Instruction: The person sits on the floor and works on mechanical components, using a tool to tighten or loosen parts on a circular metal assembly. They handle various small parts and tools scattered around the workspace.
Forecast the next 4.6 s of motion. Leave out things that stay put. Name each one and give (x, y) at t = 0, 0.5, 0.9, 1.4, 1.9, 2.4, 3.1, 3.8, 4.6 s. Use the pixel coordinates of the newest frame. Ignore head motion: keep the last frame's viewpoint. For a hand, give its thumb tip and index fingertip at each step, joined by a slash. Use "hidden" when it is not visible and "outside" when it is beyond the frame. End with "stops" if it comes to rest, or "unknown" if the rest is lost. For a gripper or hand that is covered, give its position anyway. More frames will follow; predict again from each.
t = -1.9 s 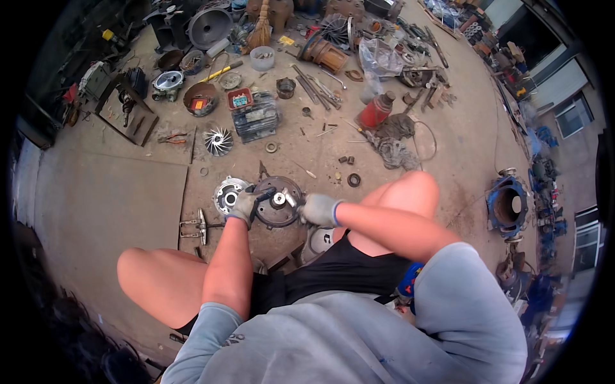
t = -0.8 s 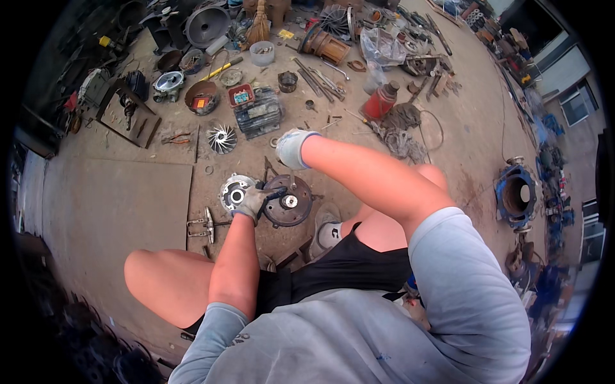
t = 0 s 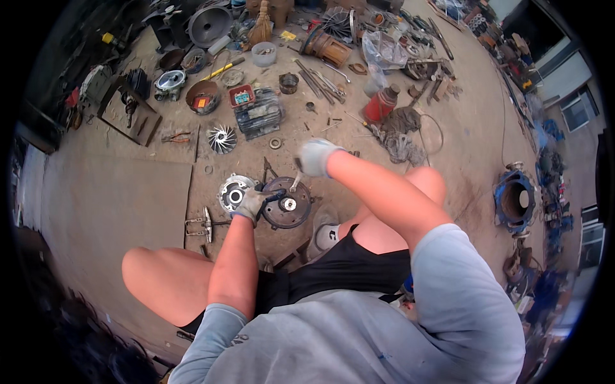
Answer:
open-end steel wrench: (298, 179) (303, 198) (284, 178) (282, 171) (276, 175) (297, 170) (297, 186) (300, 189) (302, 214)
dark round flange with shaft: (285, 204) (279, 199) (280, 201) (275, 199) (272, 204) (281, 197) (283, 181) stops
left hand: (267, 196)/(282, 193) (261, 198)/(274, 187) (262, 197)/(272, 187) (263, 198)/(265, 186) (260, 204)/(258, 189) (265, 206)/(270, 188) (275, 184)/(276, 175) (277, 188)/(269, 175) (285, 196)/(275, 173)
right hand: (305, 167)/(305, 163) (313, 208)/(314, 202) (286, 186)/(283, 173) (286, 181)/(282, 171) (277, 189)/(269, 181) (296, 178)/(301, 170) (292, 193)/(291, 181) (298, 191)/(299, 177) (294, 203)/(291, 211)

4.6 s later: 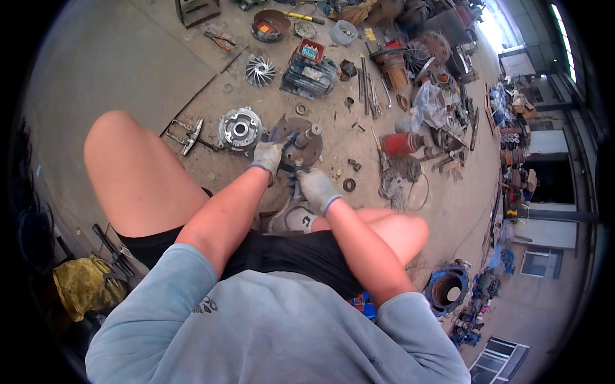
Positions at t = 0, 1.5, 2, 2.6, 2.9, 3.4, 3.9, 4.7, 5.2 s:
open-end steel wrench: (297, 184) (317, 173) (324, 170) (302, 189) (322, 173) (319, 179) (312, 179) (314, 173) (309, 174)
dark round flange with shaft: (297, 144) (304, 154) (305, 158) (304, 157) (305, 158) (305, 161) (301, 155) (298, 159) (296, 158)
left hand: (288, 158)/(293, 133) (294, 158)/(304, 143) (301, 159)/(308, 146) (289, 163)/(301, 148) (296, 162)/(307, 149) (291, 159)/(305, 152) (288, 160)/(301, 142) (281, 163)/(297, 147) (279, 157)/(298, 146)
right hand: (297, 171)/(289, 176) (321, 180)/(322, 176) (331, 173)/(334, 171) (307, 185)/(298, 186) (329, 178)/(333, 174) (322, 184)/(326, 186) (312, 185)/(314, 181) (319, 175)/(322, 169) (313, 179)/(316, 174)

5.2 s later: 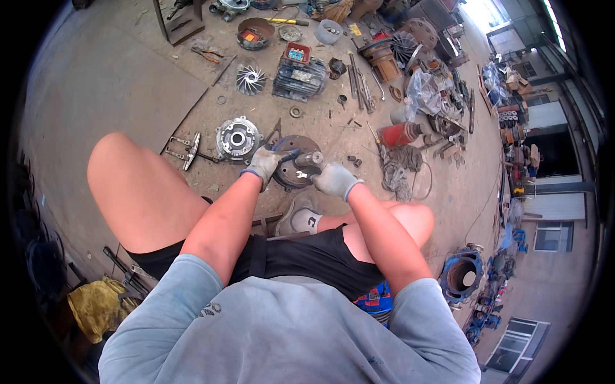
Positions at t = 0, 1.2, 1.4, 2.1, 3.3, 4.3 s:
open-end steel wrench: (309, 176) (305, 163) (289, 185) (293, 170) (306, 168) (305, 168)
dark round flange with shaft: (296, 161) (291, 153) (289, 153) (286, 153) (284, 160) (287, 161)
left hand: (279, 162)/(296, 149) (271, 161)/(286, 143) (275, 161)/(288, 142) (277, 170)/(282, 142) (271, 148)/(286, 140) (284, 144)/(278, 142)
right hand: (314, 180)/(317, 175) (307, 165)/(313, 161) (296, 175)/(292, 178) (298, 171)/(302, 161) (307, 166)/(310, 158) (306, 167)/(314, 158)

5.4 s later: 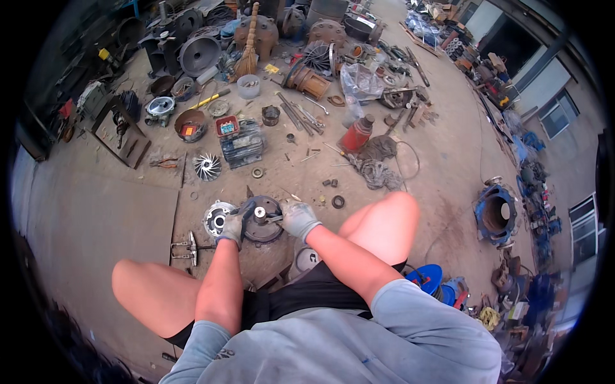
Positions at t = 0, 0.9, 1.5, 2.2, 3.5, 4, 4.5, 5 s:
open-end steel wrench: (276, 219) (272, 220) (271, 221) (276, 220) (277, 218) (280, 205) (265, 199) (258, 203)
left hand: (242, 218)/(252, 206) (246, 216)/(248, 208) (241, 217)/(251, 206) (243, 217)/(253, 204) (244, 216)/(256, 203) (243, 217)/(257, 206) (255, 209)/(258, 205) (251, 214)/(259, 205)
right hand: (282, 216)/(281, 207) (276, 218)/(275, 208) (274, 220)/(277, 210) (275, 218)/(277, 209) (275, 220)/(279, 206) (283, 208)/(283, 198) (274, 204)/(271, 203) (266, 202)/(265, 203)

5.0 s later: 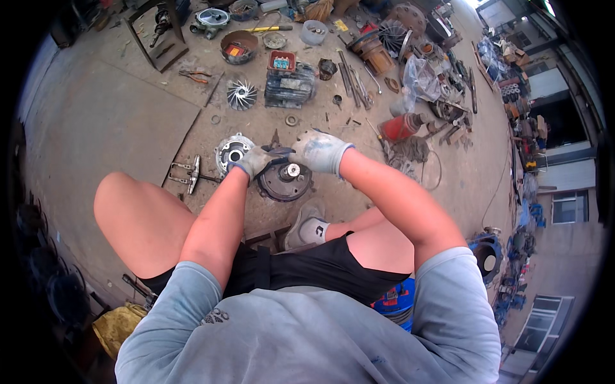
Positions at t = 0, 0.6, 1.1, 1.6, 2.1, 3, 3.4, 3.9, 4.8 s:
open-end steel wrench: (291, 156) (312, 188) (316, 184) (301, 156) (317, 171) (301, 183) (304, 176) (297, 196) (301, 182)
dark round flange with shaft: (285, 176) (286, 174) (286, 173) (286, 176) (289, 176) (294, 167) (296, 168) (297, 164) (284, 168)
left hand: (274, 162)/(286, 156) (274, 161)/(291, 155) (271, 160)/(291, 154) (272, 159)/(287, 156) (275, 160)/(292, 157) (275, 168)/(286, 150) (277, 167)/(288, 151) (282, 163)/(282, 145) (275, 194)/(280, 162)
right hand: (301, 159)/(298, 159) (313, 188)/(319, 188) (330, 189)/(326, 181) (312, 161)/(304, 157) (322, 173)/(322, 165) (308, 190)/(310, 188) (311, 179)/(311, 181) (294, 197)/(287, 203) (305, 185)/(312, 180)

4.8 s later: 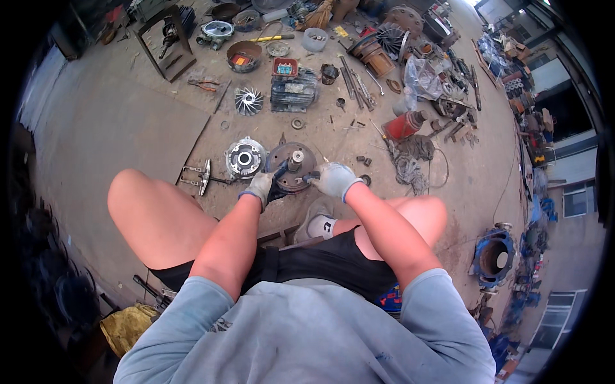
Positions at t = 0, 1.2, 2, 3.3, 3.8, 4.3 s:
left hand: (283, 193)/(287, 162) (269, 170)/(281, 153) (269, 168)/(278, 151) (273, 178)/(289, 158) (278, 173)/(291, 154) (279, 167)/(295, 155)
right hand: (310, 180)/(318, 176) (310, 173)/(320, 169) (308, 174)/(310, 161) (303, 180)/(313, 166) stops

